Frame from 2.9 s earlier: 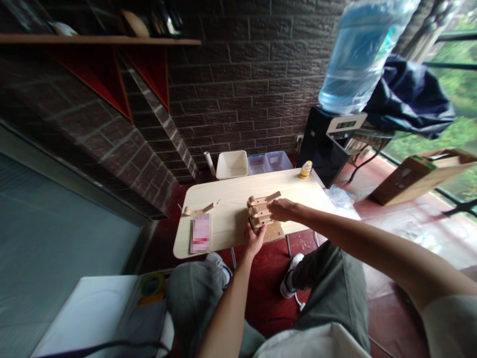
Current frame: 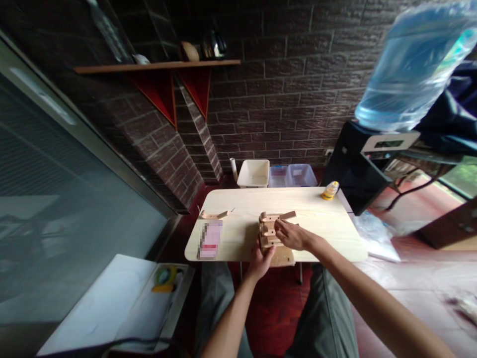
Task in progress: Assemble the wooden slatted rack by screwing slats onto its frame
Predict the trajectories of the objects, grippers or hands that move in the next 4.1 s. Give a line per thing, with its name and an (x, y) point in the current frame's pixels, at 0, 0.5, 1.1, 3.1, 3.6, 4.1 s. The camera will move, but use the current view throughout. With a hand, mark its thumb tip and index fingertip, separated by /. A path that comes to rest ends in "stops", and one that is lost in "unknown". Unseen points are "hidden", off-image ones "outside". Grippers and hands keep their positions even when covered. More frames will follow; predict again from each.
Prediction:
right hand: (278, 235)/(276, 234) (279, 233)/(277, 237) (284, 240)/(277, 234) (288, 239)/(281, 230) (283, 239)/(278, 235) (283, 240)/(283, 236)

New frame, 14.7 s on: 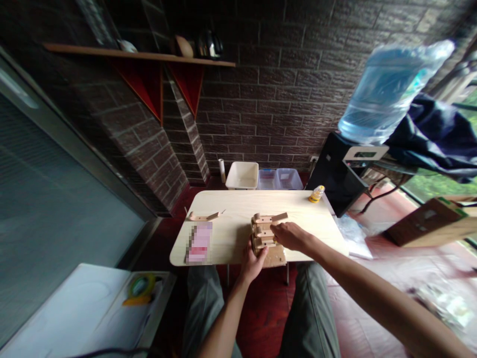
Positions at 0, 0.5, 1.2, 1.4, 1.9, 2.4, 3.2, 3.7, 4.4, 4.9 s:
yellow and black screwdriver: hidden hidden hidden hidden hidden (277, 238) hidden hidden (290, 233) (312, 244)
left hand: (266, 248)/(258, 237) (265, 249)/(257, 236) (266, 249)/(258, 237) (266, 249)/(258, 236) (266, 248)/(257, 238) (266, 249)/(258, 237) (266, 249)/(258, 237) (266, 249)/(258, 237) (261, 254)/(256, 239) (230, 217)/(226, 211)
right hand: (277, 236)/(275, 233) (277, 239)/(273, 236) (280, 240)/(275, 237) (278, 241)/(277, 235) (279, 239)/(277, 233) (280, 240)/(277, 236) (277, 240)/(277, 235) (278, 239)/(275, 232) (293, 233)/(293, 234) (315, 253)/(310, 246)

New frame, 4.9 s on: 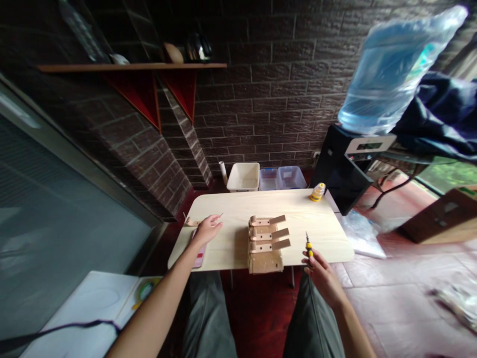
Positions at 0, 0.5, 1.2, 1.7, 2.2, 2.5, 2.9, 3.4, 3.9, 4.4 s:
yellow and black screwdriver: (309, 249) (299, 246) (303, 260) (305, 284) (313, 287) (304, 285) (311, 283) (320, 286) (312, 292) (305, 288)
wooden slat with angled end: (193, 223) (203, 218) (228, 217) (267, 290) (272, 291) (268, 289) (276, 284) (273, 261) (271, 259) (269, 258)
left hand: (223, 222)/(220, 216) (216, 219)/(215, 216) (243, 220)/(244, 206) (285, 295)/(297, 279) (274, 320)/(286, 305) (252, 302)/(240, 278) (254, 291)/(252, 278) (255, 267)/(254, 257) (256, 266)/(254, 255) (252, 270)/(247, 254)
right hand: (312, 259)/(308, 251) (301, 250)/(298, 246) (307, 264)/(302, 261) (295, 293)/(293, 283) (299, 291)/(299, 293) (292, 288)/(294, 293) (299, 285)/(300, 286) (308, 283)/(309, 302) (301, 289)/(305, 307) (294, 291)/(297, 308)

